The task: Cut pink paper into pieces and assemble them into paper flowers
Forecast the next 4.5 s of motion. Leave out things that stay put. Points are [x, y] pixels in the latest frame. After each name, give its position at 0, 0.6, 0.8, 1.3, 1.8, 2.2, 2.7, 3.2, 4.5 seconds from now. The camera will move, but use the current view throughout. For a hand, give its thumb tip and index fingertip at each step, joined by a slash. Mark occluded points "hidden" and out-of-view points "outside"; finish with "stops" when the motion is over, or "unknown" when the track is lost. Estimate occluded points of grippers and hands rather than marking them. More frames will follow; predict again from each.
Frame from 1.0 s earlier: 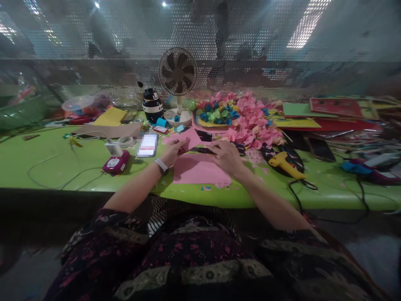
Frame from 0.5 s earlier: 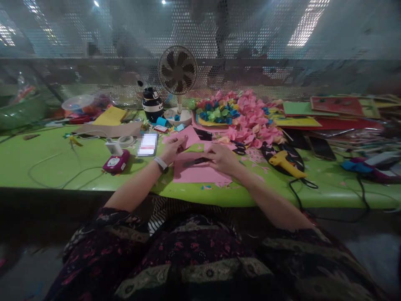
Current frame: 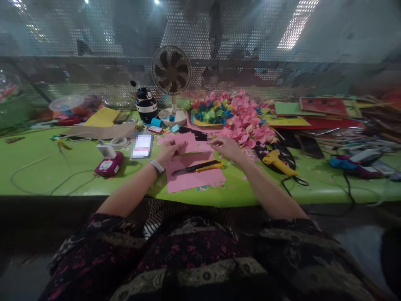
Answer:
yellow and black utility knife: [199, 167] [199, 167] [199, 167] [199, 167] [199, 167] [199, 167] [199, 167] [207, 158] [233, 154]
large pink paper sheet: [195, 173] [195, 173] [195, 173] [195, 173] [195, 173] [195, 173] [195, 173] [195, 173] [198, 161]
small pink paper piece: [185, 143] [185, 143] [185, 148] [187, 143] [191, 145] [190, 134] [175, 142] stops
small pink paper piece: [205, 145] [210, 133] [196, 144] [191, 141] [193, 145] [192, 133] [177, 141] stops
left hand: [189, 143]/[179, 147] [187, 141]/[181, 148] [190, 142]/[186, 150] [194, 148]/[191, 146] [190, 153]/[191, 138] [162, 123]/[155, 118] [165, 128]/[159, 122] [183, 163]/[184, 157] [186, 166]/[183, 168]
right hand: [211, 146]/[211, 145] [207, 139]/[213, 131] [199, 150]/[200, 137] [196, 147]/[197, 146] [198, 150]/[194, 144] [193, 137]/[198, 136] [185, 143]/[186, 141] [217, 165]/[213, 161] [209, 166]/[207, 167]

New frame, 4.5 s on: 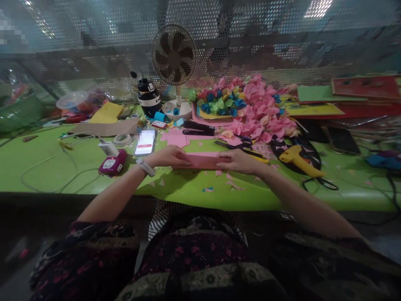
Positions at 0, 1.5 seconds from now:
left hand: [191, 166]/[188, 167] [207, 189]/[212, 163]
right hand: [215, 166]/[214, 167] [221, 157]/[224, 162]

